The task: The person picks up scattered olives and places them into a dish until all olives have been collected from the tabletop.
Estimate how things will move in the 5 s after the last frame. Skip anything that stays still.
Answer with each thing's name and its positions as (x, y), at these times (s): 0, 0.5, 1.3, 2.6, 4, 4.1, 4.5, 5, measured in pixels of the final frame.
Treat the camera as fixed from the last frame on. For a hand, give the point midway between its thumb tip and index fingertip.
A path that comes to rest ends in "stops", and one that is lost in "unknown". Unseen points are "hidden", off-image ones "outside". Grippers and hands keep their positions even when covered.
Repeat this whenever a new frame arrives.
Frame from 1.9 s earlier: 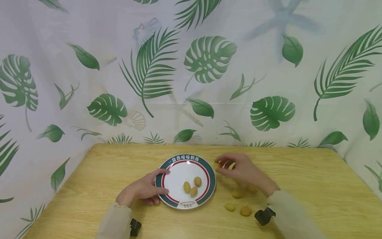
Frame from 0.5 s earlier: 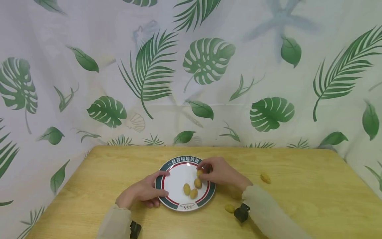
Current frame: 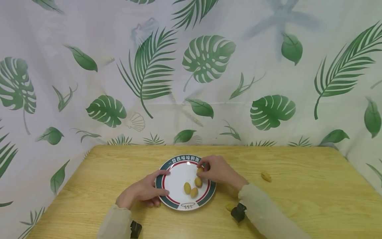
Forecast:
yellow-green olive: (200, 171) (192, 172) stops
right hand: (203, 168) (204, 166) (218, 165) (249, 160) (264, 170) (263, 171) stops

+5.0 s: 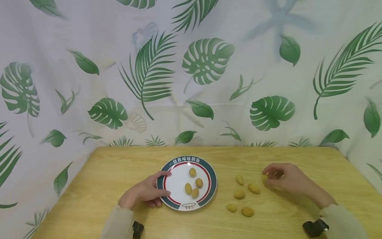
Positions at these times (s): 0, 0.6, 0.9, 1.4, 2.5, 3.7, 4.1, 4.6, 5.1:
yellow-green olive: (265, 178) (262, 172) (257, 172) (248, 172) (220, 168) (202, 170) (202, 171) (200, 174) (200, 174)
right hand: (263, 174) (260, 169) (256, 168) (247, 168) (221, 165) (206, 167) (205, 167) (210, 166) (227, 165)

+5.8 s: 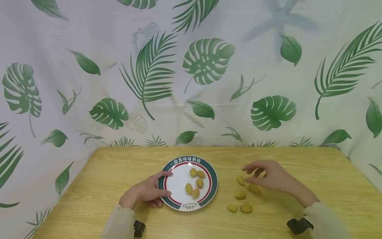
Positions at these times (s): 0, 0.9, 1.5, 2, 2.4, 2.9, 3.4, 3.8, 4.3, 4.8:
yellow-green olive: (254, 189) (254, 189) (252, 188) (250, 183) (244, 176) (230, 171) (219, 169) (208, 168) (197, 172) (191, 177)
right hand: (246, 170) (254, 181) (251, 183) (249, 179) (243, 172) (232, 168) (221, 167) (212, 167) (201, 170) (195, 175)

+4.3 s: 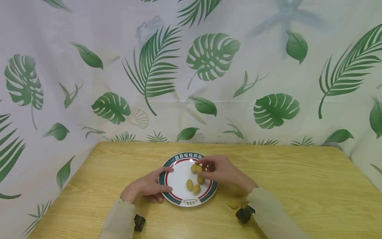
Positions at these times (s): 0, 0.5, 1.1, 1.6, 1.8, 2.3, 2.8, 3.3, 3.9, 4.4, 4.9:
yellow-green olive: (199, 169) (193, 174) stops
yellow-green olive: (241, 178) (241, 178) (241, 178) (241, 178) (241, 178) (241, 178) (241, 178) (241, 178) (241, 177) (239, 173) (232, 170)
right hand: (202, 167) (197, 171) (198, 170) (208, 166) (214, 166) (230, 162) (240, 164) (242, 171) (242, 172) (240, 168) (233, 167)

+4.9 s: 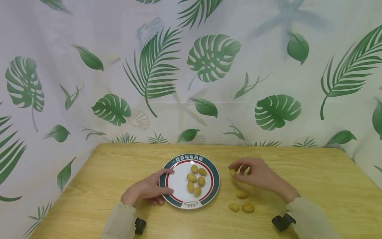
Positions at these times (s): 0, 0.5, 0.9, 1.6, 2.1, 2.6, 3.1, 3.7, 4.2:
yellow-green olive: (233, 172) (220, 173) (211, 174) (193, 176) (186, 174) (183, 180) stops
right hand: (234, 168) (223, 169) (214, 171) (198, 173) (192, 172) (188, 175) (195, 171) (220, 170) (238, 176)

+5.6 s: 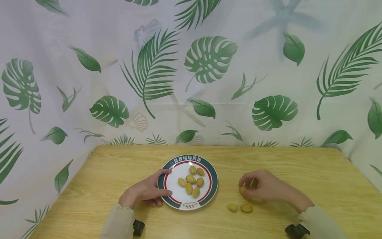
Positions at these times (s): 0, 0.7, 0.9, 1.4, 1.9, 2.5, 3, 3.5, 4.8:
yellow-green olive: (242, 190) (243, 189) (244, 189) (240, 184) (230, 175) (216, 169) (209, 165) (200, 164) (182, 170)
right hand: (243, 185) (242, 184) (243, 183) (240, 178) (231, 171) (218, 165) (212, 162) (203, 161) (187, 166)

